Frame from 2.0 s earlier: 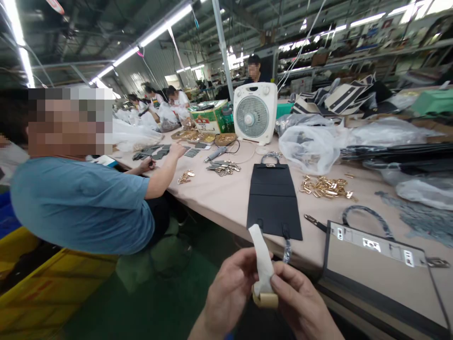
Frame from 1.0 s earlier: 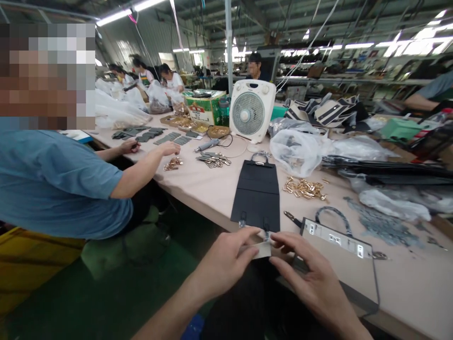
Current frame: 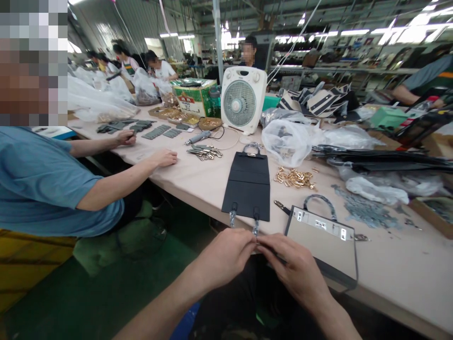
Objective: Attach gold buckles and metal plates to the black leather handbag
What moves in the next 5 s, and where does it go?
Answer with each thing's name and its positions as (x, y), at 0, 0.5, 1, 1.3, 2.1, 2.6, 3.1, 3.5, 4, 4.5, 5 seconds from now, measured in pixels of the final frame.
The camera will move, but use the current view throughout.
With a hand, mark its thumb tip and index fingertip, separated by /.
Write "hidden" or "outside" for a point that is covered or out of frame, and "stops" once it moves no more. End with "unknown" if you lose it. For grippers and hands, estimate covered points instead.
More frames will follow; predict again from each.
strip of cream masking tape: (255, 249) (267, 254) (275, 258) (255, 258) (267, 260) (265, 256) (261, 257) (270, 243) (268, 255) (266, 267) (280, 266)
left hand: (257, 244)/(258, 253) (268, 245)/(267, 259) (276, 250)/(277, 259) (277, 236)/(269, 247) (282, 247)/(278, 257) (279, 242)/(276, 250) (272, 240)/(272, 237) (271, 241)/(266, 216) (266, 252)/(272, 222) (276, 254)/(282, 260) (283, 262)/(286, 274)
right hand: (263, 249)/(255, 242) (271, 248)/(271, 251) (282, 251)/(281, 258) (313, 267)/(312, 267) (351, 226)/(352, 233) (347, 227)/(348, 232) (342, 227)/(339, 222) (350, 222)/(350, 217) (275, 252)/(265, 240) (279, 254)/(274, 257) (286, 261)/(285, 266)

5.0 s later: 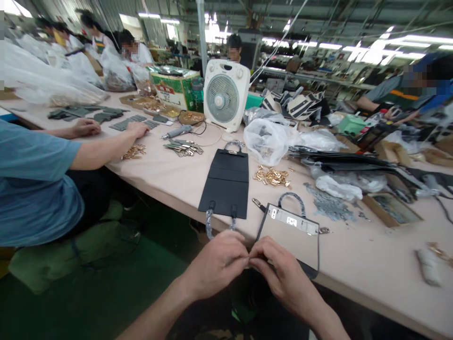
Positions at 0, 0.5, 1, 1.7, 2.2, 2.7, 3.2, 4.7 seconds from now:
strip of cream masking tape: (247, 265) (231, 263) (242, 263) (235, 260) (232, 253) (236, 250) (236, 261) (241, 267)
left hand: (250, 261)/(252, 274) (239, 242)/(240, 248) (245, 255)/(251, 255) (240, 250)/(245, 245) (240, 242)/(245, 232) (243, 254)/(239, 217) (243, 251)/(247, 257) (246, 259)/(246, 272)
right hand: (253, 260)/(252, 266) (279, 253)/(275, 255) (294, 215)/(292, 221) (287, 219)/(287, 212) (290, 213)/(289, 211) (264, 240)/(260, 229) (245, 250)/(242, 252) (278, 209)/(276, 213)

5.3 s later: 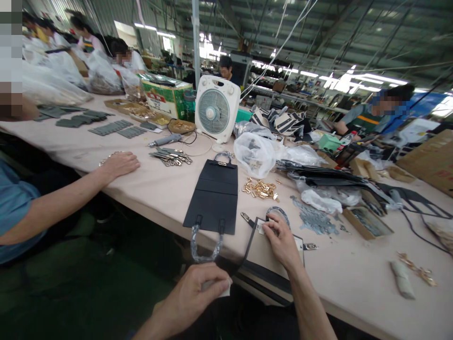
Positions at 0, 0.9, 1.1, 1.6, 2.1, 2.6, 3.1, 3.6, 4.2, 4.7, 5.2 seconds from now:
strip of cream masking tape: (224, 290) (168, 257) (169, 253) (182, 249) (182, 249) (182, 249) hidden hidden hidden hidden hidden
black handbag panel with tan lining: (269, 255) (269, 255) (269, 255) (269, 255) (269, 255) (281, 259) (302, 272) (296, 260) (346, 310) outside outside
left hand: (229, 281)/(231, 293) (170, 217)/(168, 213) (169, 213)/(168, 209) (172, 212)/(162, 204) (188, 220)/(176, 207) (262, 263)/(259, 239) (277, 279)/(277, 258) (277, 264)/(278, 248) outside/(356, 328) outside outside/(353, 330)
right hand: (264, 225)/(262, 228) (264, 221)/(264, 222) (266, 221)/(264, 219) (268, 221)/(266, 219) (295, 224)/(289, 218) (308, 251)/(296, 244) (310, 285)/(322, 265) (294, 264)/(308, 244) (325, 319)/(335, 299) outside outside

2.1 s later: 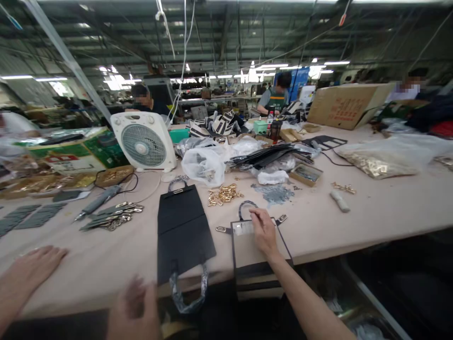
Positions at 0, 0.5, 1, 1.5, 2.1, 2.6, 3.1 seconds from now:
black handbag panel with tan lining: (256, 251) (256, 250) (271, 249) (265, 243) (306, 259) (347, 285) (346, 300)
left hand: (153, 281)/(135, 275) (246, 266)/(236, 245) (260, 273)/(255, 253) (255, 260)/(252, 243) (309, 301)/(314, 273) (363, 331)/(379, 311) (338, 286)/(320, 272)
right hand: (255, 215)/(249, 212) (270, 232)/(262, 230) (282, 260)/(284, 236) (267, 250)/(269, 226) (301, 279)/(304, 255) (428, 321)/(370, 288) (451, 339)/(413, 303)

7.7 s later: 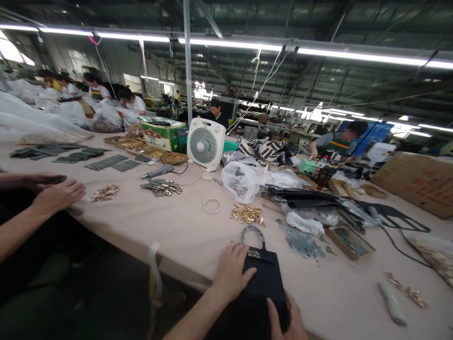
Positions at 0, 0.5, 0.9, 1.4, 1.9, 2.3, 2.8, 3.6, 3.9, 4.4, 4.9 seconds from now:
black leather handbag panel with handles: (260, 283) (260, 283) (254, 275) (255, 280) (247, 274) (247, 276) (246, 275) (249, 276) (245, 272) (246, 268) (254, 273)
small gold buckle: hidden hidden hidden (260, 224) (256, 241) (244, 247) (242, 247) (238, 246) (235, 250) (235, 249) (239, 248)
small gold buckle: hidden hidden hidden hidden hidden hidden hidden hidden hidden (244, 218) (279, 239)
left hand: (251, 269)/(251, 248) (257, 268)/(247, 255) (247, 250)/(244, 254) (240, 241)/(242, 239) (234, 234)/(238, 234) (234, 235)/(234, 237) (233, 236)/(236, 237) (232, 237)/(236, 237) (231, 237)/(236, 236) (231, 237)/(237, 236) (233, 235)/(229, 226)
right hand: (271, 300)/(278, 290) (271, 241)/(271, 234) (267, 225)/(268, 221) (262, 222)/(264, 224) (258, 242)/(258, 241) (243, 249)/(245, 249) (241, 247)/(243, 245) (236, 247)/(237, 246) (250, 230)/(250, 226) (239, 217)/(238, 220) (281, 243)/(280, 243)

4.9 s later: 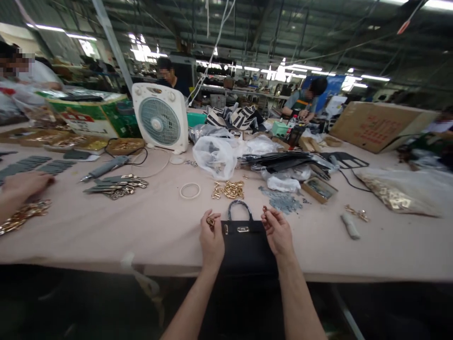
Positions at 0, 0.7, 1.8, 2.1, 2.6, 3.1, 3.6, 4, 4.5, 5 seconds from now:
small gold buckle: (265, 209) (267, 233) (254, 225) (262, 225) (262, 226) (263, 229) (262, 228) (263, 228) (259, 230) (259, 229)
left hand: (217, 219)/(211, 210) (242, 232)/(248, 226) (252, 227)/(256, 223) (248, 225)/(250, 223) (258, 217)/(248, 217) (256, 215)/(250, 220) stops
right hand: (267, 213)/(266, 212) (265, 234)/(267, 237) (257, 229)/(255, 228) (262, 226)/(262, 226) (261, 228)/(261, 228) (263, 229)/(263, 228) (263, 227)/(263, 229) (262, 227)/(263, 229) (260, 231)/(259, 230) (256, 231)/(260, 230)

